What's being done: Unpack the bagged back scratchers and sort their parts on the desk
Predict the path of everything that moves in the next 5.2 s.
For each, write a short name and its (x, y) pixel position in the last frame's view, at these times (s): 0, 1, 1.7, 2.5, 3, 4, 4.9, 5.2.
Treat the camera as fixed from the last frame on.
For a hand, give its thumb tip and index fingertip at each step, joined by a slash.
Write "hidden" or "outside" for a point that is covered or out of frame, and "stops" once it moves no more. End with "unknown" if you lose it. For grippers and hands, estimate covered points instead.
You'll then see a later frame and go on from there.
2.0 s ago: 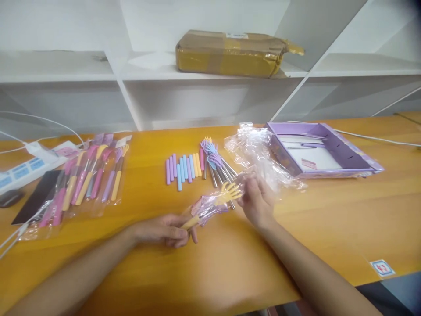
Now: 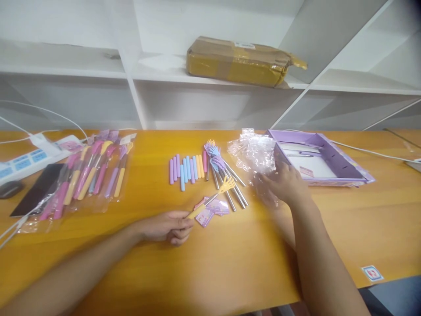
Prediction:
yellow hand-shaped back scratcher with metal shaft: (218, 192) (224, 235) (213, 246) (265, 185) (241, 164) hidden hidden hidden
yellow handle grip: (195, 213) (190, 218) (186, 224) (156, 166) (165, 168) (168, 172) stops
purple hand-shaped back scratcher with metal shaft: (120, 158) (120, 158) (120, 158) (120, 158) (120, 158) (120, 158) (159, 177) (196, 224)
purple handle grip: (111, 183) (111, 183) (111, 183) (111, 183) (111, 183) (111, 183) (136, 219) (175, 261)
clear plastic bag: (115, 171) (115, 171) (115, 171) (115, 171) (115, 171) (115, 171) (143, 206) (183, 244)
pink and purple label card: hidden hidden hidden hidden hidden hidden (168, 151) (204, 196)
left hand: (193, 222)/(188, 228) (192, 224)/(195, 225) (184, 217)/(178, 225) (148, 178)/(153, 166) (158, 189)/(169, 184) (154, 183)/(166, 168) (148, 184)/(156, 164) (198, 221)/(204, 205)
right hand: (258, 172)/(273, 161) (195, 223)/(213, 232) (190, 229)/(198, 240) (242, 173)/(233, 180) (236, 174)/(243, 170) (233, 178)/(228, 168) (224, 191)/(220, 181) (212, 199)/(208, 187)

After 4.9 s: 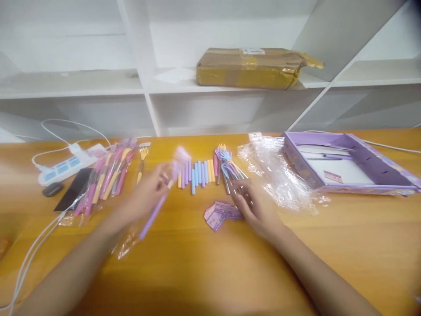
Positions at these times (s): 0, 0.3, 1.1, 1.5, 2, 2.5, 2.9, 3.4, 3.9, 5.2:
purple hand-shaped back scratcher with metal shaft: (172, 180) (207, 226) (195, 235) (195, 237) (196, 244) (196, 241) (196, 242) (195, 238) (195, 241) (190, 229)
purple handle grip: (152, 218) (186, 260) (170, 274) (165, 273) (161, 271) (162, 270) (162, 271) (163, 271) (163, 271) (166, 271)
clear plastic bag: (158, 206) (196, 245) (184, 252) (183, 253) (181, 257) (181, 254) (183, 254) (182, 252) (182, 252) (181, 246)
pink and purple label card: (181, 155) (222, 201) (214, 204) (216, 204) (219, 211) (221, 208) (220, 210) (219, 206) (221, 207) (222, 210)
left hand: (162, 186)/(169, 168) (209, 224)/(215, 208) (208, 225)/(210, 224) (210, 229)/(211, 227) (214, 240)/(216, 236) (211, 236)/(216, 229) (211, 236)/(215, 231) (210, 232)/(214, 229) (210, 234)/(215, 228) (201, 222)/(198, 231)
right hand: (236, 195)/(232, 185) (223, 202)/(219, 191) (217, 211)/(215, 202) (220, 211)/(218, 202) (223, 210)/(219, 203) (216, 216)/(213, 200) (223, 206)/(220, 194) (223, 208)/(219, 192) (226, 206)/(224, 207) (220, 229)/(217, 204)

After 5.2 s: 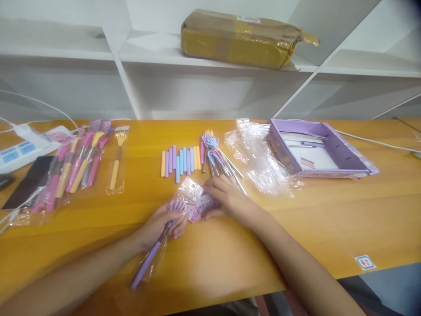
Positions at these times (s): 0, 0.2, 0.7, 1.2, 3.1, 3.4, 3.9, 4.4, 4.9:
purple hand-shaped back scratcher with metal shaft: (171, 221) (173, 225) (174, 223) (175, 222) (183, 230) (185, 227) (185, 230) (190, 226) (189, 227)
purple handle grip: (145, 266) (144, 267) (146, 265) (146, 266) (149, 264) (151, 262) (151, 264) (156, 261) (154, 261)
clear plastic bag: (160, 241) (162, 242) (163, 242) (166, 238) (230, 177) (293, 156) (262, 144) (262, 155) (284, 148)
pink and purple label card: (205, 201) (213, 202) (211, 195) (195, 206) stops
left hand: (183, 213)/(180, 222) (185, 217)/(192, 221) (185, 213)/(192, 219) (187, 214)/(192, 219) (195, 228)/(195, 238) (190, 242)/(196, 238) (187, 236)/(199, 237) (192, 228)/(203, 231) (192, 229)/(201, 233)
right hand: (203, 217)/(201, 193) (211, 215)/(207, 191) (211, 204)/(207, 189) (204, 207)/(199, 201) (230, 178)/(222, 181) (241, 164)/(237, 169) (261, 156)/(273, 163) (263, 154)/(264, 157) (278, 146)/(290, 161)

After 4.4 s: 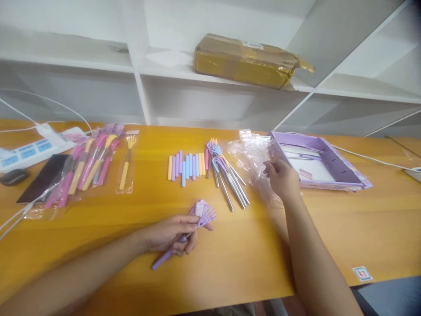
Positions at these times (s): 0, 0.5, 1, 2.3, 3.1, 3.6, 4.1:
purple hand-shaped back scratcher with metal shaft: (196, 227) (195, 228) (196, 228) (213, 207) (220, 245) (216, 246) (273, 194)
purple handle grip: (164, 258) (162, 258) (162, 258) (184, 234) (186, 235) (184, 226) (149, 167)
clear plastic bag: (264, 164) (285, 158) (284, 151) (276, 178) (276, 178) (276, 178) hidden
left hand: (199, 229)/(209, 232) (199, 229)/(207, 234) (199, 230)/(207, 235) (197, 220)/(199, 236) (192, 229)/(186, 235) (186, 215)/(176, 223) (154, 174)/(150, 164)
right hand: (265, 163)/(266, 166) (279, 156)/(291, 171) (273, 161)/(285, 173) (215, 202)/(220, 222) (194, 233)/(203, 243) (197, 230)/(203, 241) (271, 174)/(255, 179)

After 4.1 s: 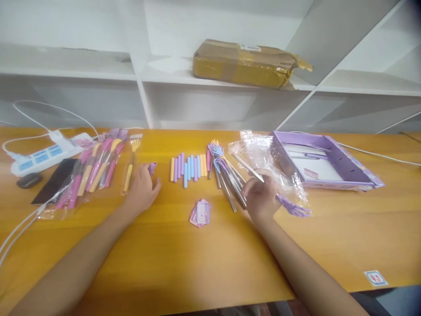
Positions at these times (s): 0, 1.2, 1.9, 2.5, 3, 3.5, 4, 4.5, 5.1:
purple hand-shaped back scratcher with metal shaft: (273, 193) (229, 169) (227, 173) hidden hidden hidden hidden hidden hidden
purple handle grip: (152, 169) (168, 164) stops
yellow hand-shaped back scratcher with metal shaft: (134, 153) (134, 153) (133, 153) (201, 216) (187, 224) (186, 229) (183, 228) (183, 227) (175, 218)
yellow handle grip: (128, 178) (128, 178) (128, 179) (146, 263) (145, 268) (142, 262) (140, 261) (139, 258) (140, 257)
clear plastic bag: (131, 166) (131, 166) (131, 165) (181, 231) (170, 242) (170, 243) (167, 242) (168, 240) (163, 234)
pink and purple label card: hidden hidden hidden (226, 188) (205, 202) (206, 207) (209, 205) (208, 204) (205, 206)
left hand: (156, 175)/(152, 166) (163, 183)/(170, 175) (135, 166)/(128, 163) (182, 235)/(193, 224) (195, 225)/(200, 206) (195, 231)/(199, 205) (191, 232)/(201, 206) (189, 234)/(202, 205) (175, 209)/(180, 217)
right hand: (271, 174)/(255, 178) (234, 176)/(233, 169) (230, 179)/(228, 179) (223, 184)/(222, 174) (205, 204)/(205, 192) (214, 195)/(212, 189) (216, 198)/(217, 203) (215, 198)/(211, 200) (210, 201)/(215, 207)

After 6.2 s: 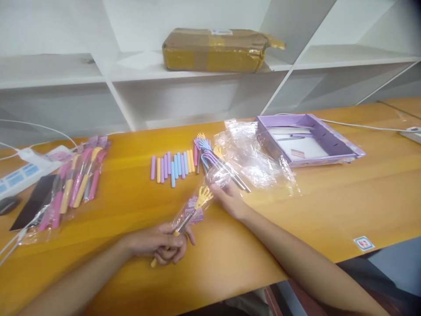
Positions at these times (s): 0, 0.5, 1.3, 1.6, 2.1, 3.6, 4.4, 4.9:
yellow hand-shaped back scratcher with metal shaft: (196, 208) (200, 212) (216, 258) (213, 260) (207, 256) (214, 165) (215, 169) (212, 169)
yellow handle grip: (164, 249) (161, 255) (178, 242) (176, 239) (172, 230) (147, 173) stops
clear plastic bag: (204, 197) (279, 115) (260, 162) (260, 162) (260, 162) hidden hidden hidden
left hand: (184, 243)/(192, 246) (185, 240)/(189, 246) (186, 239)/(179, 245) (179, 231)/(175, 241) (173, 211)/(166, 225) (144, 197)/(150, 184) (146, 200)/(155, 184) (145, 199)/(153, 187)
right hand: (216, 183)/(214, 186) (274, 123)/(274, 134) (187, 252)/(199, 249) (182, 249)/(191, 257) (181, 242)/(191, 248) (222, 179)/(234, 194) (224, 182)/(224, 180) (224, 181)/(223, 180)

